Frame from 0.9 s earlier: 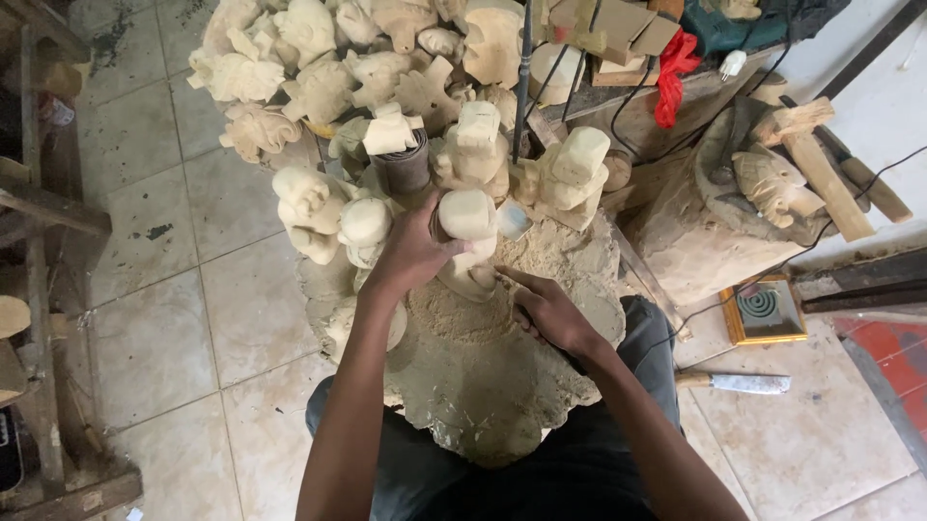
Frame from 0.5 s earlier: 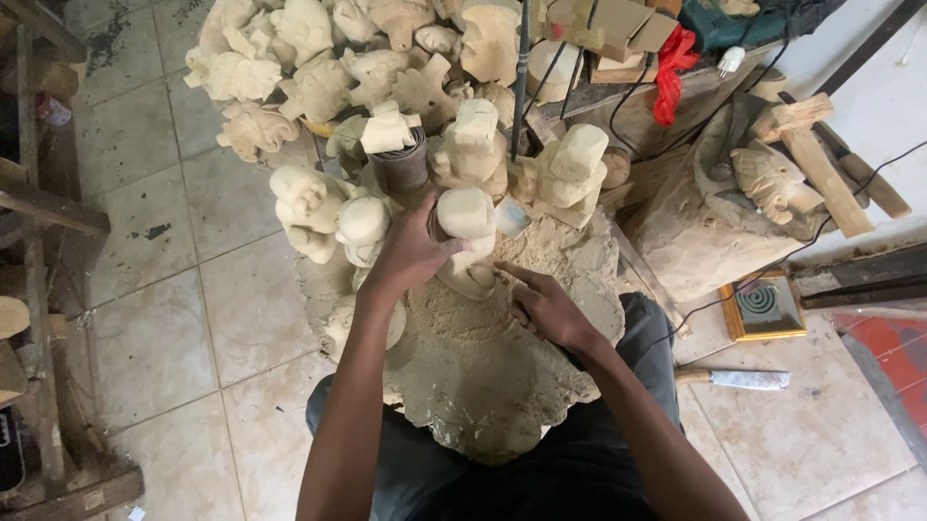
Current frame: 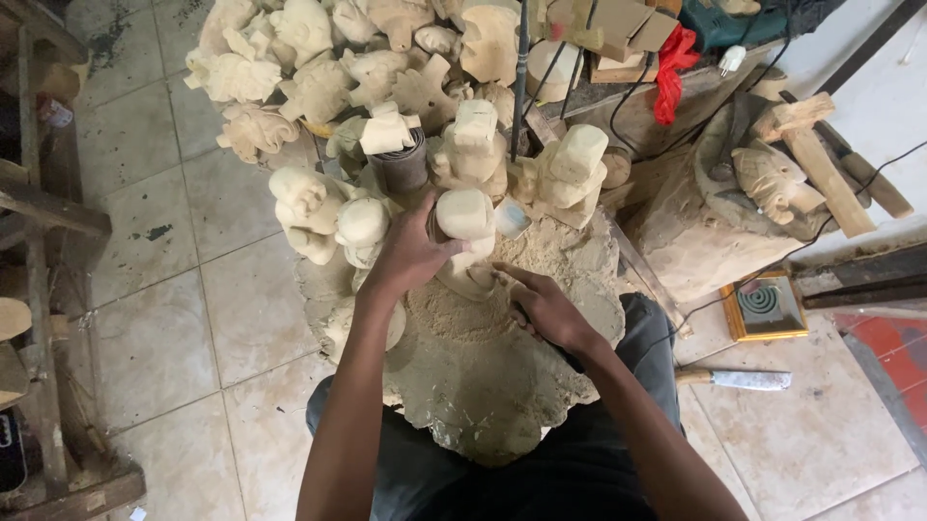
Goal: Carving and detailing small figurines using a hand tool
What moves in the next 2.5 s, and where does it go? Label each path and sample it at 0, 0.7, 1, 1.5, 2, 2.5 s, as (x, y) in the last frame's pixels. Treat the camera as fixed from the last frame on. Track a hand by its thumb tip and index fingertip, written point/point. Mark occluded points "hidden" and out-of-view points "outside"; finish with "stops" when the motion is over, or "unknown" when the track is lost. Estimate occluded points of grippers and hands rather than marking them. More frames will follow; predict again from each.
black corded rotary carving tool: (539, 329) (539, 326) (528, 308) (522, 313) (523, 313) (571, 315)
right hand: (516, 289)/(499, 264) (519, 298)/(504, 274) (509, 295)/(500, 266) (499, 304)/(492, 270) (500, 304)/(495, 275) (552, 275)/(538, 277)

